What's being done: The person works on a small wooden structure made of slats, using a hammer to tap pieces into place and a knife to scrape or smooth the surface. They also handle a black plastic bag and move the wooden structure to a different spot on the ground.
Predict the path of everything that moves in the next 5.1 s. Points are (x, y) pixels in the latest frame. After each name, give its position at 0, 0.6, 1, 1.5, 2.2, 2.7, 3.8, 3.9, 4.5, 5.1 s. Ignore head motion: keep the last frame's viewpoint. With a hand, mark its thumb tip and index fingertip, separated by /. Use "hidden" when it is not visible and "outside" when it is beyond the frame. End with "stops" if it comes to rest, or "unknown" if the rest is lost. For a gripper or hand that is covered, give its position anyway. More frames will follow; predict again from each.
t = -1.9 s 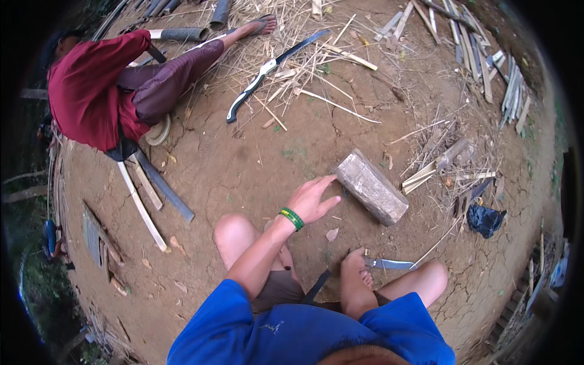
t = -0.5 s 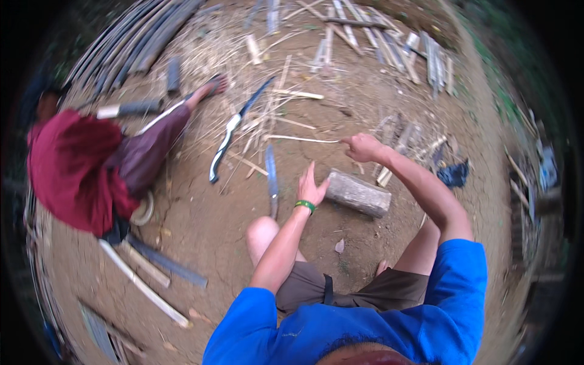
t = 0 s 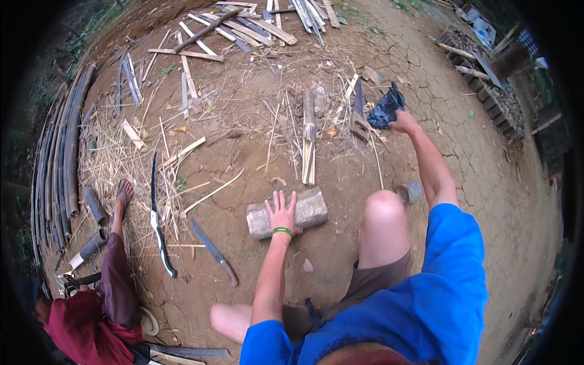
wooden block: (287, 214) (272, 229) (256, 239) (258, 236) (259, 237) (258, 237) (259, 235) (259, 236) stops
black plastic bag: (386, 108) (389, 112) (344, 81) (237, 130) (255, 162) (253, 161) (260, 155) (260, 158) (253, 159) (253, 159)
left hand: (300, 232)/(294, 192) (289, 236)/(261, 211) (275, 239)/(235, 230) (277, 241)/(237, 231) (278, 241)/(240, 230) (277, 242)/(237, 232) (282, 233)/(243, 224) (282, 236)/(244, 228) (270, 245)/(274, 239) (201, 356)/(218, 326)
right hand: (389, 125)/(396, 116) (388, 104)/(391, 102) (353, 80)/(352, 79) (268, 145)/(262, 138) (256, 160)/(259, 160) (257, 152)/(255, 152) (254, 153)/(257, 148) (257, 153)/(260, 149) (286, 220)/(280, 215) unknown

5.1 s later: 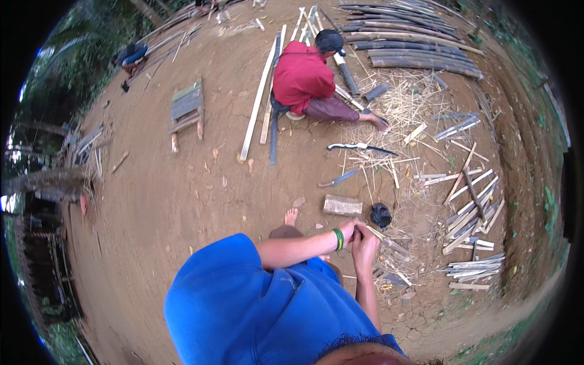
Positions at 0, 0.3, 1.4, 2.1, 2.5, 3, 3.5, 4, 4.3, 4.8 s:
hatchet with dark handle: hidden hidden (474, 248) (474, 248) (476, 245) (469, 245) (455, 225) (444, 232) (440, 221) (447, 193)
left hand: (356, 218)/(363, 225) (365, 219)/(374, 226) (432, 210)/(434, 216) (442, 222)/(443, 225) (445, 256)/(443, 259) (440, 261)/(440, 263) (431, 263)/(431, 266) (412, 246)/(414, 245) (380, 232)/(383, 232) (412, 196)/(408, 197)
right hand: (359, 230)/(357, 226) (369, 236)/(369, 229) (352, 336)/(348, 336) (437, 282)/(435, 286) (464, 255)/(471, 255) (457, 251)/(455, 257) (442, 234)/(441, 237) (431, 250)/(431, 250) (423, 239)/(425, 239) (434, 209)/(435, 209)

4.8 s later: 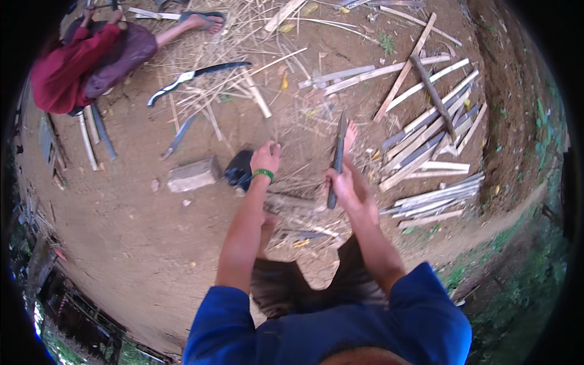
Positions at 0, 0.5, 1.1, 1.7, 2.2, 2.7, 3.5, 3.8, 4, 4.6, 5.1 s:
hatchet with dark handle: (339, 157) (378, 85) (340, 131) (134, 299) (58, 275) (19, 227) hidden hidden hidden hidden hidden
long grey bamboo slat: (338, 76) (337, 79) (309, 129) (189, 262) (121, 266) (65, 231) (47, 112) (49, 78) (53, 55) hidden hidden
left hand: (278, 145)/(273, 144) (308, 91)/(298, 89) (305, 181)/(299, 189) (201, 337)/(207, 337) (125, 328)/(130, 328) (57, 281)/(59, 284) (18, 175)/(20, 176) (27, 186)/(29, 187) (24, 171)/(27, 167) unknown
right hand: (324, 171)/(328, 169) (362, 129)/(367, 131) (328, 157)/(330, 158) (159, 276)/(164, 268) (80, 269)/(77, 260) (31, 226)/(30, 218) unknown

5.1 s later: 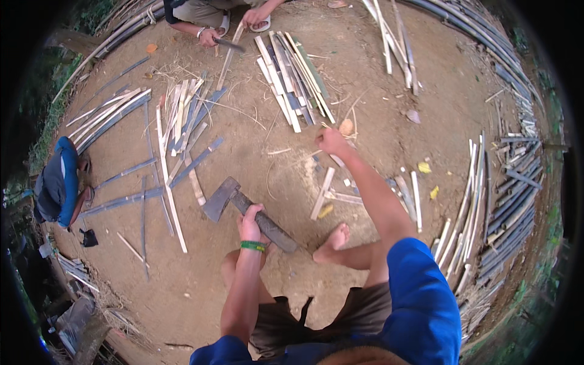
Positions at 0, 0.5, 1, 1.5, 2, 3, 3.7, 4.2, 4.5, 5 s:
hatchet with dark handle: (249, 211) (235, 172) (227, 158) (235, 155) (258, 181) (220, 348) (258, 354) (257, 344) (273, 333) (274, 336)
dark blue-grey bamboo slat: hidden hidden hidden (293, 78) (316, 141) (225, 353) (284, 320) (289, 334) (293, 327) (289, 325)
dark bamboo slat with pale underside: hidden hidden hidden hidden (326, 141) (230, 337) (278, 300) (274, 304) stops
dark blue-grey bamboo slat: hidden hidden hidden hidden (310, 135) (222, 330) (270, 295) stops
left hand: (257, 205)/(258, 207) (238, 177)/(239, 182) (233, 161)/(234, 167) (242, 157)/(242, 165) (267, 180)/(266, 184) (230, 297)/(227, 289) (253, 326)/(246, 321) (255, 320)/(248, 313) (276, 316)/(269, 307) (285, 323)/(284, 315)
right hand: (317, 141)/(317, 138) (301, 85)/(302, 85) (286, 105)/(296, 99) (293, 102)/(298, 98) (331, 160)/(328, 159) (216, 358)/(217, 356) (260, 333)/(262, 334) (267, 341)/(271, 343) (271, 334)/(275, 337) (274, 335)/(277, 336)

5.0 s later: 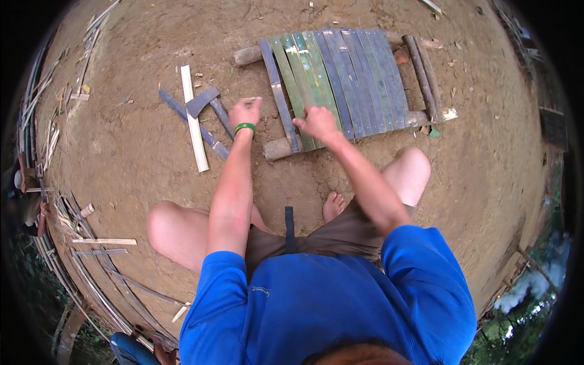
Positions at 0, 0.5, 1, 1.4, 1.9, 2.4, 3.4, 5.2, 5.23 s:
dark bamboo slat with pale underside: (193, 119) (193, 119) (193, 119) (193, 119) (193, 119) (188, 108) (271, 88) (267, 100) (267, 100)
left hand: (261, 99)/(249, 102) (287, 108)/(288, 112) (282, 105)/(284, 109) (285, 107)/(287, 111) (264, 101)/(257, 106) (200, 146)/(190, 153) (282, 121)/(269, 122) (217, 143)/(208, 152) (217, 140)/(210, 147)
right hand: (295, 124)/(307, 119) (302, 90)/(309, 83) (290, 100)/(293, 91) (289, 99)/(291, 88) (292, 99)/(294, 88) (291, 85)/(290, 68) (309, 90)/(310, 84) (299, 106)/(299, 95) (299, 105)/(298, 94)

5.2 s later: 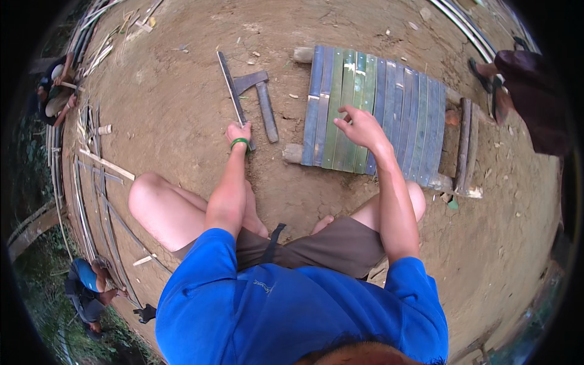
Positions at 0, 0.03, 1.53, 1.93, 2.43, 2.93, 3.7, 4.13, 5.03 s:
hatchet with dark handle: (263, 100) (263, 100) (263, 100) (263, 100) (263, 100) (263, 100) (263, 100) (263, 98) (232, 107)
dark blue-grey bamboo slat: (234, 94) (234, 93) (306, 98) (307, 98) (307, 103) (308, 103) (311, 101) (306, 99) (306, 99)
left hand: (249, 122)/(238, 127) (251, 119)/(242, 123) (300, 92)/(305, 101) (303, 94)/(305, 103) (305, 93)/(307, 97) (308, 95)/(308, 101) (303, 92)/(290, 99) (269, 111)/(253, 111) (279, 108)/(289, 104)
right hand: (337, 121)/(342, 111) (337, 120)/(342, 110) (318, 135)/(322, 125) (326, 143)/(331, 130) (330, 144)/(334, 132) (331, 142)/(335, 130) (325, 139)/(329, 127) (324, 137)/(328, 125) (296, 126)/(295, 118)

